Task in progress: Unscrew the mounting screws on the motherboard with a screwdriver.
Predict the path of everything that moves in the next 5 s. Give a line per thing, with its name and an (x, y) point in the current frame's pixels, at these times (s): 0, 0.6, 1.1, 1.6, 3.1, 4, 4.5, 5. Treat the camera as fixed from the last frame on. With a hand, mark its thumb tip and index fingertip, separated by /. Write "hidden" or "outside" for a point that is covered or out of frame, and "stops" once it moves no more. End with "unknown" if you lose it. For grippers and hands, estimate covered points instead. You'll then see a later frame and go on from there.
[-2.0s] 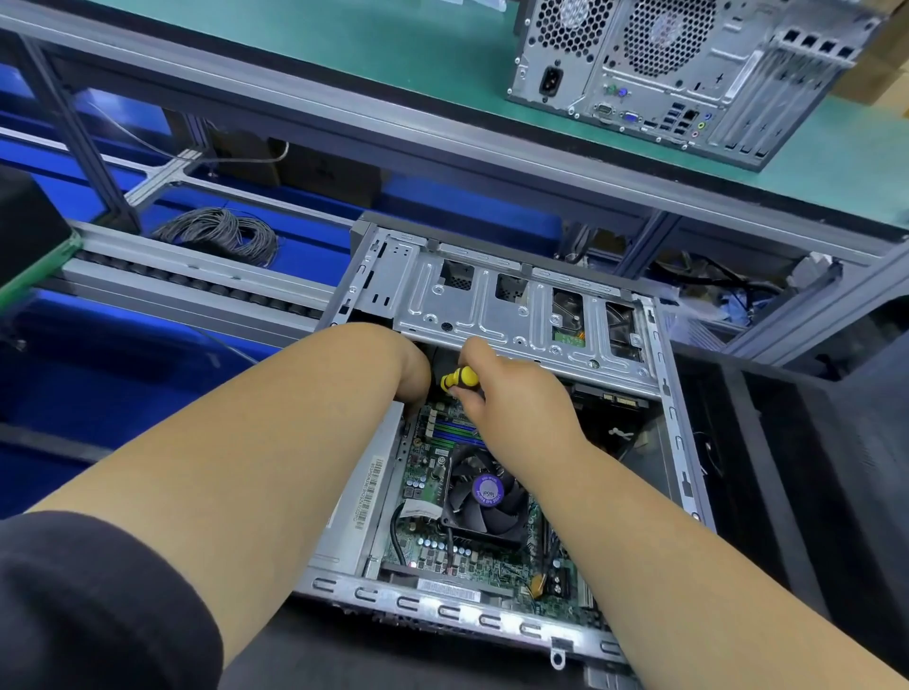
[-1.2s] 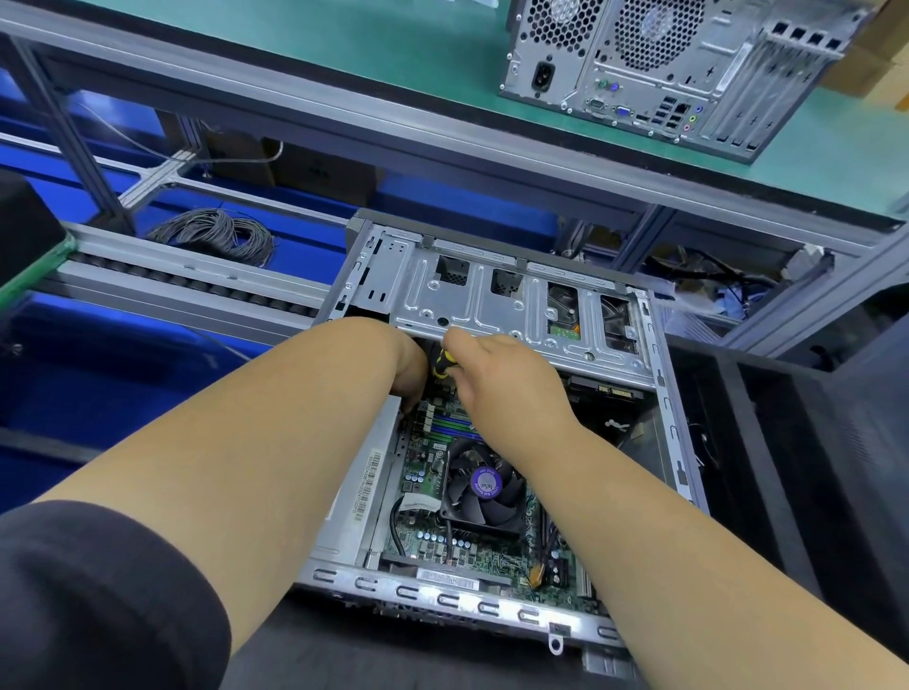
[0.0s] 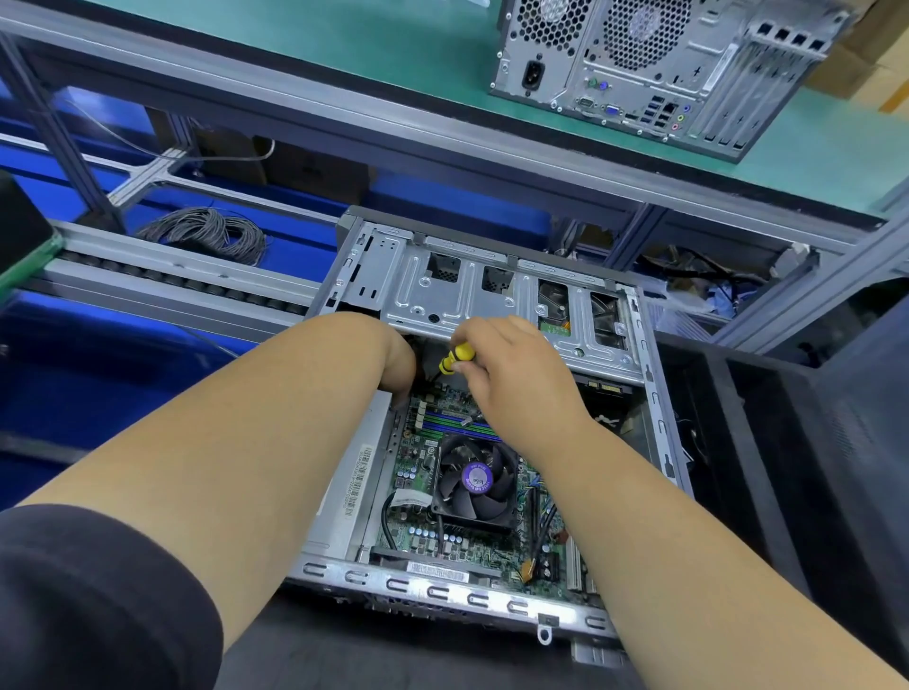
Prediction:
yellow and black screwdriver: (449, 363) (439, 368) (438, 368) (435, 371) stops
right hand: (461, 362)/(463, 350) (448, 368)/(453, 354) (449, 369)/(453, 357) (447, 371)/(447, 359) (433, 352)/(447, 339) (457, 366)/(425, 348) (422, 346)/(445, 330) (472, 371)/(442, 352)

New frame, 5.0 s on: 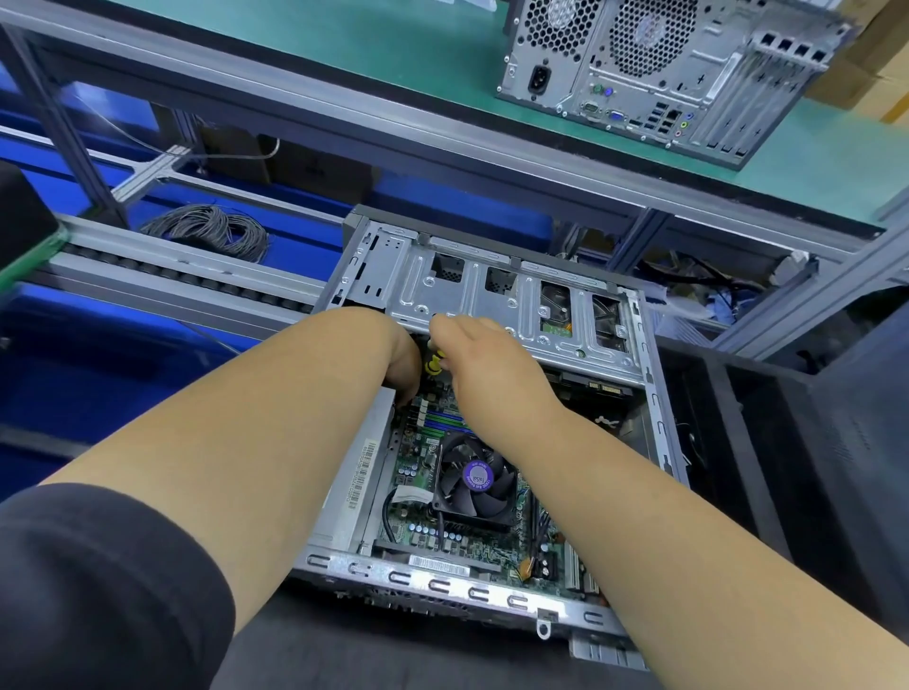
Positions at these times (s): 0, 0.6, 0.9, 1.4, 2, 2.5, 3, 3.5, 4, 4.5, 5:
right hand: (475, 370)/(445, 350) (438, 351)/(447, 339) (430, 355)/(443, 342) (424, 362)/(435, 348) (422, 363)/(432, 350) (437, 360)/(437, 342) (439, 362)/(439, 342) (438, 357)/(446, 340) (435, 359)/(446, 341) (425, 359)/(442, 344) (422, 358)/(444, 341)

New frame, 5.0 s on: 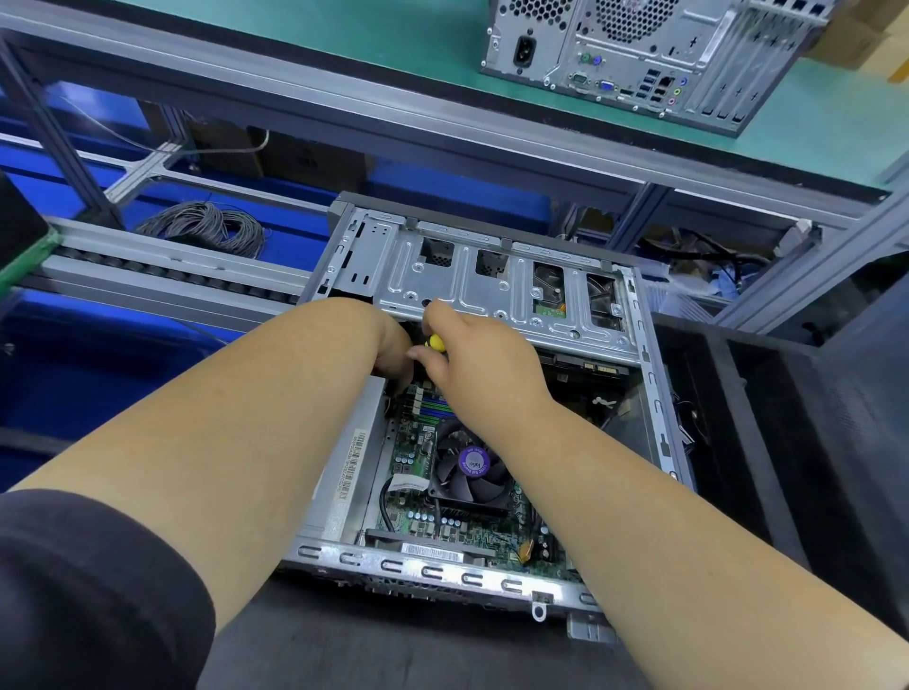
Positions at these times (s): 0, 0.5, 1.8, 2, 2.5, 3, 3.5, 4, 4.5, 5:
right hand: (411, 345)/(433, 327) (423, 348)/(431, 332) (418, 340)/(435, 325) (430, 343)/(432, 323) (432, 349)/(437, 332) (425, 343)/(433, 325) (418, 345)/(433, 329) (445, 357)/(427, 338) (439, 354)/(422, 340) (451, 344)/(431, 323)

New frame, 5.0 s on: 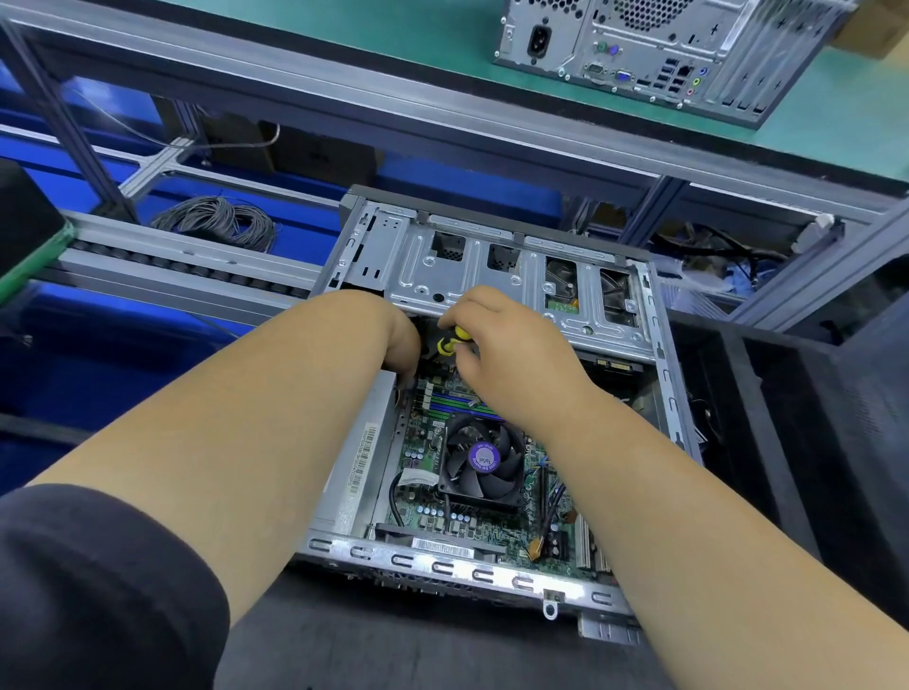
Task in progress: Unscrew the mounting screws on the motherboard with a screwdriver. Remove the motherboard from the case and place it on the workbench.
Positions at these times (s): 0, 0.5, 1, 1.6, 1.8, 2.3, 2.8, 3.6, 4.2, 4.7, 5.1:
yellow and black screwdriver: (447, 344) (478, 338) (486, 338) (861, 344) outside outside (844, 560) (723, 581) (754, 644) hidden hidden
green motherboard with CPU fan: (489, 468) (489, 468) (489, 468) (489, 468) (489, 468) (489, 468) (489, 468) (489, 468) (512, 458) (488, 458) (486, 452)
left hand: (399, 392)/(394, 381) (411, 393)/(417, 377) (438, 383)/(433, 402) (599, 366)/(559, 393) (695, 418)/(685, 443) outside/(868, 557) (883, 538)/(871, 551) (735, 500)/(751, 509) (461, 472)/(454, 470) (451, 401)/(465, 402) (450, 399)/(465, 399)
right hand: (463, 339)/(442, 318) (501, 315)/(489, 302) (511, 305)/(499, 295) (848, 285)/(834, 301) (890, 390)/(891, 397) outside (787, 573)/(791, 532) (688, 550)/(701, 538) (586, 420)/(571, 403) (499, 508)/(496, 423) (503, 493)/(503, 411)

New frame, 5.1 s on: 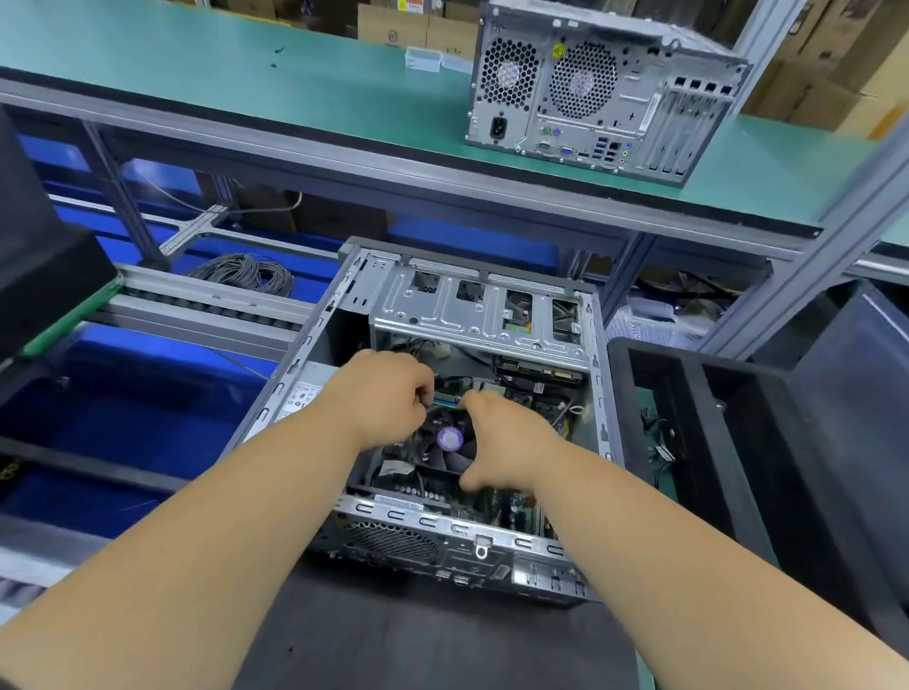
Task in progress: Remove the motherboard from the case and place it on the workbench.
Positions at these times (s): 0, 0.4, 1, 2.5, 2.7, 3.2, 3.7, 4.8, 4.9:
green motherboard with CPU fan: (454, 452) (454, 450) (458, 441) (470, 427) (471, 425) (463, 419) (467, 409) (476, 416) (478, 417)
left hand: (417, 399)/(431, 400) (415, 403)/(429, 400) (413, 408)/(420, 407) (481, 496)/(457, 515) (481, 506)/(443, 507) (442, 491)/(416, 486) (402, 448)/(422, 419) (389, 441)/(395, 430) (389, 441)/(395, 430)
right hand: (463, 482)/(467, 414) (458, 470)/(460, 398) (461, 441)/(466, 368) (485, 473)/(491, 482) (487, 495)/(486, 484) (479, 481)/(490, 479) (471, 438)/(487, 433) (484, 445)/(489, 430) (492, 470)/(497, 422)

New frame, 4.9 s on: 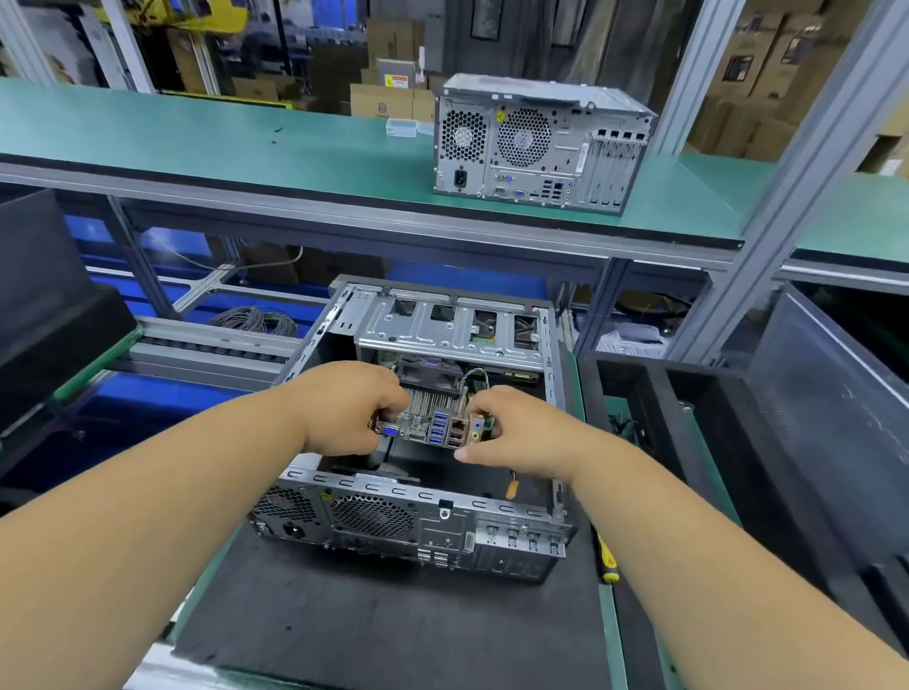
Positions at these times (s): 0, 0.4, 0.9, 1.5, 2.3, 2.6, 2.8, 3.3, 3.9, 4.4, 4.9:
green motherboard with CPU fan: (443, 408) (447, 413) (454, 410) (434, 399) (403, 402) (392, 392) (400, 389) (438, 366) (457, 263) (689, 232) (783, 348)
left hand: (368, 430)/(371, 418) (369, 430)/(374, 420) (369, 422)/(373, 414) (335, 375)/(342, 371) (334, 383)/(351, 383) (338, 348)/(370, 325) (348, 347)/(346, 276) (372, 326)/(342, 291) (365, 263)/(360, 272) (563, 194)/(589, 233) (717, 262)/(741, 336)
right hand: (453, 447)/(460, 413) (506, 468)/(480, 416) (519, 470)/(515, 434) (523, 475)/(487, 428) (398, 448)/(412, 376) (400, 385)/(419, 361) (405, 367)/(427, 349) (423, 295)/(448, 285) (509, 226)/(525, 208) (733, 264)/(773, 230) (810, 416)/(844, 364)

